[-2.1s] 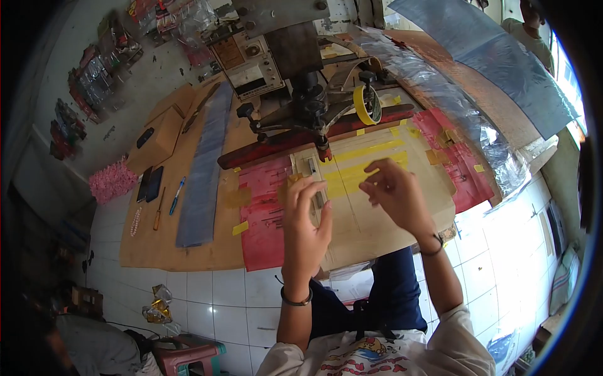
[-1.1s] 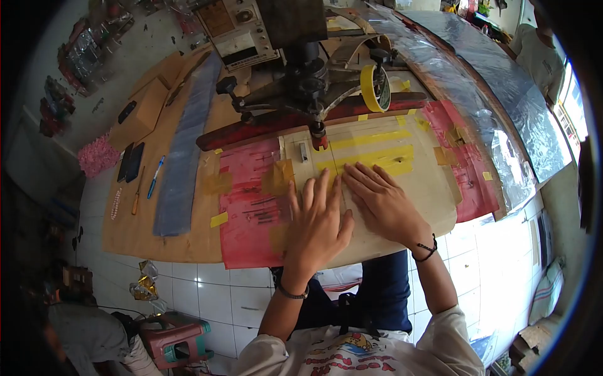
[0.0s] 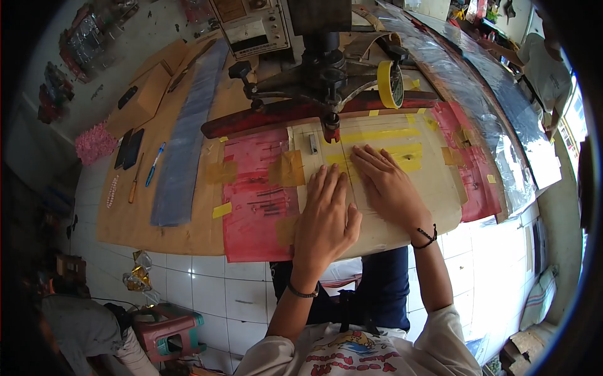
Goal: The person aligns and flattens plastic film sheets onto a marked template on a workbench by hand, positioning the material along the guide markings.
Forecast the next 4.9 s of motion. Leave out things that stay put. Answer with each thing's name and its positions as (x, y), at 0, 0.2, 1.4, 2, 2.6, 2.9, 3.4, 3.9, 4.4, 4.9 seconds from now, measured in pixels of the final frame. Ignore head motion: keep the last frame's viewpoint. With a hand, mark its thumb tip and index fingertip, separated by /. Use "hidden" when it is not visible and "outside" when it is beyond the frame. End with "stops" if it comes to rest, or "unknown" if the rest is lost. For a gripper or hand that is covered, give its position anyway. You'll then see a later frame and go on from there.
left hand: (352, 207)/(339, 175) (352, 206)/(339, 175) (353, 205)/(339, 176) (352, 205)/(341, 176) (351, 205)/(341, 176) (351, 204)/(341, 176) (349, 204)/(343, 178) (361, 220)/(365, 205) (363, 271)/(370, 256) (366, 272)/(373, 262)
right hand: (367, 177)/(357, 155) (367, 175)/(355, 153) (365, 187)/(359, 175) unknown

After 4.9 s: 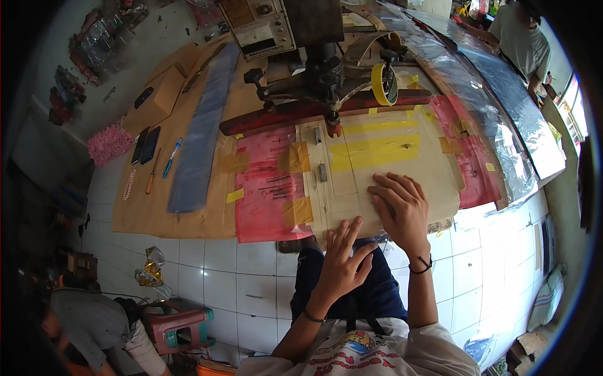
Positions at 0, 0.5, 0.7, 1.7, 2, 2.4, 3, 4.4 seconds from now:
clear plastic film sheet: (356, 183) (356, 183) (356, 183) (356, 183) (356, 183) (351, 177) (353, 176) (317, 281)
left hand: (368, 256)/(375, 246) (372, 256)/(374, 245) (370, 256)/(374, 249) (358, 238)/(362, 228) (347, 204)/(345, 190) (344, 207)/(344, 191) (353, 214)/(352, 198) (190, 322)/(183, 311)
right hand: (376, 197)/(376, 190) (377, 199)/(375, 191) (377, 198)/(376, 190) (377, 200)/(376, 193) (365, 179)/(362, 155) (350, 174)/(345, 149) (359, 164)/(363, 145) (334, 271)/(333, 268)

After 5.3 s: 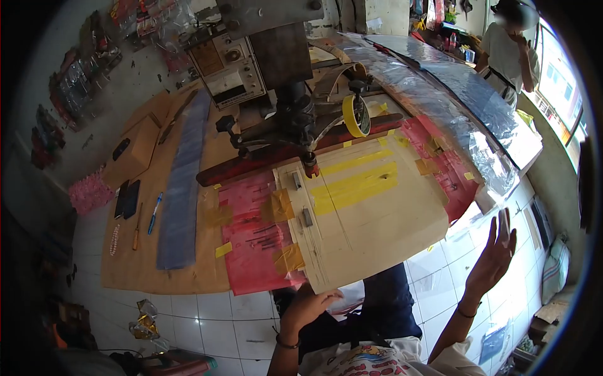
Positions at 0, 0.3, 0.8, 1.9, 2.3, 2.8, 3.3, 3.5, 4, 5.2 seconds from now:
clear plastic film sheet: (495, 221) (397, 250) (359, 260) (348, 217) (345, 215) (339, 217) (337, 209) (335, 208) (333, 210) (328, 216)
left hand: (336, 299)/(335, 291) (320, 300)/(322, 289) (365, 307)/(365, 282) (353, 255)/(346, 231) (354, 257)/(350, 240) (347, 245)/(346, 226) (334, 230)/(321, 206) (329, 226)/(319, 204) (327, 225)/(316, 203) (322, 225)/(310, 206)
right hand: (508, 249)/(508, 221) (441, 243)/(413, 229) (357, 244)/(345, 238) (364, 213)/(345, 199) (342, 211)/(336, 188) (344, 213)/(339, 197) (337, 199)/(333, 174) (338, 214)/(333, 188) (331, 201)/(324, 178) (338, 193)/(330, 182)

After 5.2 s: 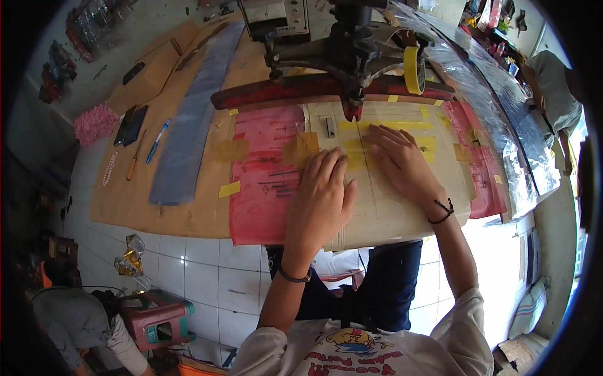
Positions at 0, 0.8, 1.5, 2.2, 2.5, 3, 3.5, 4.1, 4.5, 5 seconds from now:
left hand: (352, 182)/(342, 158) (351, 184)/(348, 160) (342, 196)/(326, 166) (347, 205)/(344, 176) (348, 205)/(346, 182) (350, 205)/(347, 185) (348, 207)/(348, 190) (348, 203)/(344, 181) (342, 202)/(344, 178) (342, 199)/(348, 178)
right hand: (376, 152)/(368, 138) (383, 175)/(376, 161) (385, 175)/(379, 161) (383, 174)/(378, 159) (385, 176)/(379, 159) (386, 172)/(380, 159) (386, 173)/(381, 163) (382, 171)/(377, 158) stops

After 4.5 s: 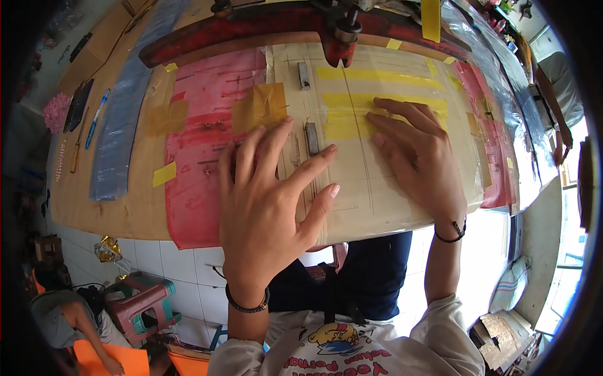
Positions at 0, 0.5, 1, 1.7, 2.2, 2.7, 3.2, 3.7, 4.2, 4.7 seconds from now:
left hand: (322, 188)/(324, 151) (321, 184)/(331, 151) (321, 184)/(331, 150) (320, 186)/(330, 155) (319, 198)/(316, 165) (329, 205)/(322, 171) (330, 202)/(323, 172) (328, 201)/(324, 173) (328, 202)/(323, 173) (308, 198)/(309, 151)
right hand: (383, 139)/(375, 120) (383, 138)/(375, 120) (384, 139)/(375, 118) (385, 140)/(378, 119) (410, 175)/(406, 153) (400, 197)/(397, 174) (403, 193)/(398, 173) (403, 192)/(400, 175) stops

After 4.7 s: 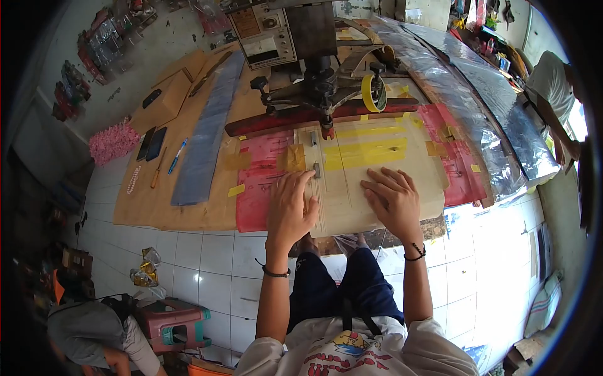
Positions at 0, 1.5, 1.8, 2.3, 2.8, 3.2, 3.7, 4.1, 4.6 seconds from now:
left hand: (314, 198)/(312, 173) (311, 201)/(321, 181) (311, 201)/(320, 182) (312, 200)/(321, 179) (332, 209)/(331, 194) (330, 207)/(331, 196) stops
right hand: (369, 193)/(367, 185) (369, 190)/(368, 185) (366, 190)/(366, 180) (344, 169)/(345, 146) (351, 166)/(355, 145) (348, 164)/(353, 151) (348, 159)/(349, 149) (348, 152)/(350, 146) (354, 157)/(347, 144)

